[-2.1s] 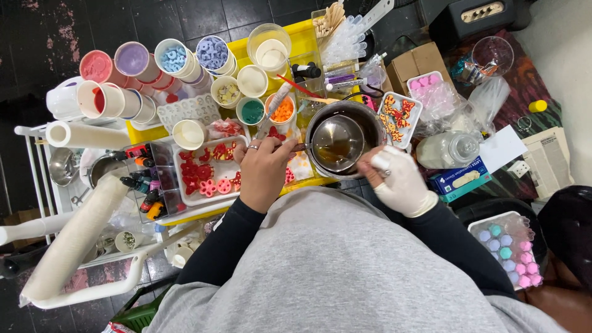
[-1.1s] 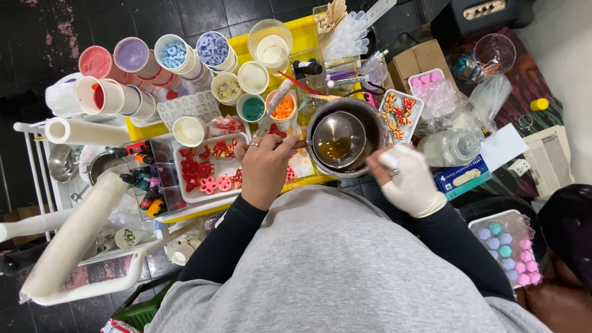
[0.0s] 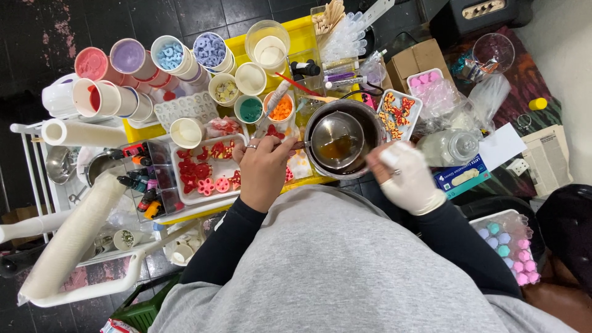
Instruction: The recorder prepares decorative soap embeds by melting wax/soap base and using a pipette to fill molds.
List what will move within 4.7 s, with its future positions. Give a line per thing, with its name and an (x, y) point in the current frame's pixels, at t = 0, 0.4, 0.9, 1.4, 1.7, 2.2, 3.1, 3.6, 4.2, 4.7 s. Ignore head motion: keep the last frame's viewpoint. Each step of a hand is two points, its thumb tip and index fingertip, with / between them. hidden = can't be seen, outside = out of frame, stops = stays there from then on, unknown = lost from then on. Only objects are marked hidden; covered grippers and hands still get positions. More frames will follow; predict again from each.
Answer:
long thin metal stirring spoon: (368, 164) (371, 161) (370, 161) (375, 159) (351, 162) (356, 161) (371, 163) (370, 164) (370, 160) (362, 159)
right hand: (368, 161)/(373, 160) (373, 155)/(379, 157) (373, 154)/(377, 157) (377, 154)/(381, 154) (349, 173)/(355, 170) (357, 166)/(363, 165) (376, 161)/(380, 162) (370, 163)/(379, 163) (375, 153)/(373, 163) (362, 161)/(362, 164)

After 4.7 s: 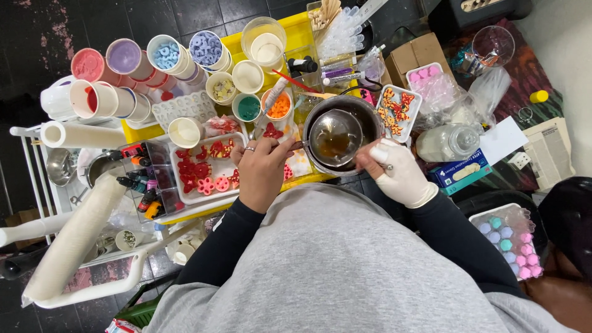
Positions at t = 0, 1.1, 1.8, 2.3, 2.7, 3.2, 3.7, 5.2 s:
long thin metal stirring spoon: (359, 156) (373, 152) (364, 160) (355, 164) (367, 160) (359, 162) (375, 141) (392, 158)
right hand: (359, 158)/(359, 161) (380, 145)/(385, 156) (367, 156)/(372, 162) (360, 166)/(362, 173) (372, 153)/(374, 162) (359, 161)/(364, 172) (401, 132)/(391, 150) (406, 167)/(409, 169)

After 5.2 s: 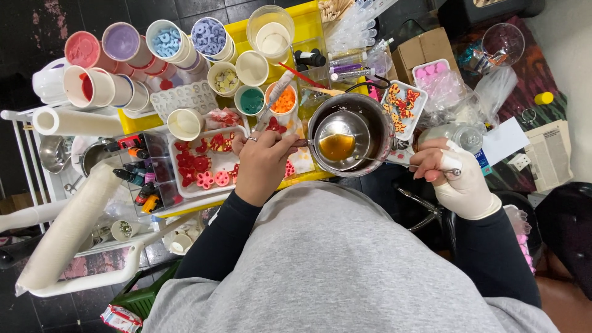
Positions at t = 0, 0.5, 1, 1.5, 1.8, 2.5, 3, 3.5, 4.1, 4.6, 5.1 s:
long thin metal stirring spoon: (403, 164) (418, 170) (399, 166) (397, 172) (422, 173) (378, 160) (380, 150) (385, 150) (379, 145) (381, 148) (387, 145)
right hand: (419, 174)/(421, 176) (435, 184)/(437, 183) (426, 181)/(418, 173) (430, 190)/(420, 182) (471, 197)/(451, 183) (378, 172)/(390, 168) (396, 149)/(395, 153) (405, 147)/(402, 153) (396, 141)/(390, 148) (401, 144)/(394, 149) (419, 140)/(413, 145)

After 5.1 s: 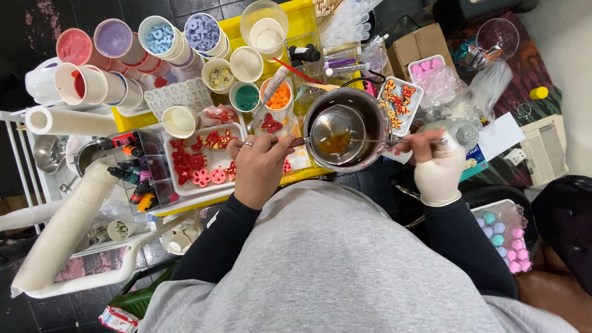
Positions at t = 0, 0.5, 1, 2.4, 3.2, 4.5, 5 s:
long thin metal stirring spoon: (385, 142) (370, 151) (371, 148) (372, 154) (375, 148) (369, 133) (375, 128)
right hand: (417, 136)/(410, 141) (379, 153)/(380, 156) (382, 147)/(386, 149) (377, 157)/(380, 160) (386, 147)/(384, 152) (385, 137)/(377, 139) (391, 131)/(383, 131)

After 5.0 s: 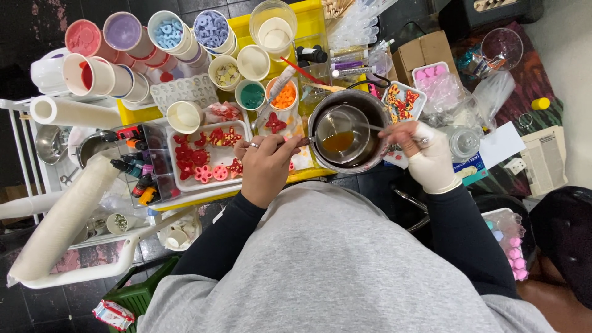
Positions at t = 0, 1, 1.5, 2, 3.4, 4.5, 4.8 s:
long thin metal stirring spoon: (379, 130) (386, 127) (388, 130) (375, 146) (386, 137) (391, 148) (387, 154)
right hand: (395, 134)/(387, 134) (404, 134)/(399, 136) (404, 136)/(398, 139) (389, 149)/(386, 151) (405, 140)/(398, 142) (406, 149)/(403, 149) (394, 157)/(399, 154)

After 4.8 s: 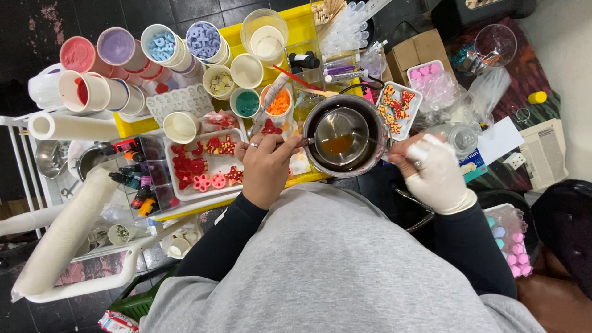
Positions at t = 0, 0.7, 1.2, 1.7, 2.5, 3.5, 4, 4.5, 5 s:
long thin metal stirring spoon: (382, 154) (364, 164) (373, 161) (372, 164) (361, 168) (374, 161) stops
right hand: (389, 158)/(394, 155) (367, 172)/(371, 173) (382, 164)/(382, 167) (376, 167)/(375, 172) (369, 176)/(369, 178) (382, 163)/(382, 163) (378, 166)/(378, 167) (375, 177)/(377, 178) (376, 167)/(375, 167)

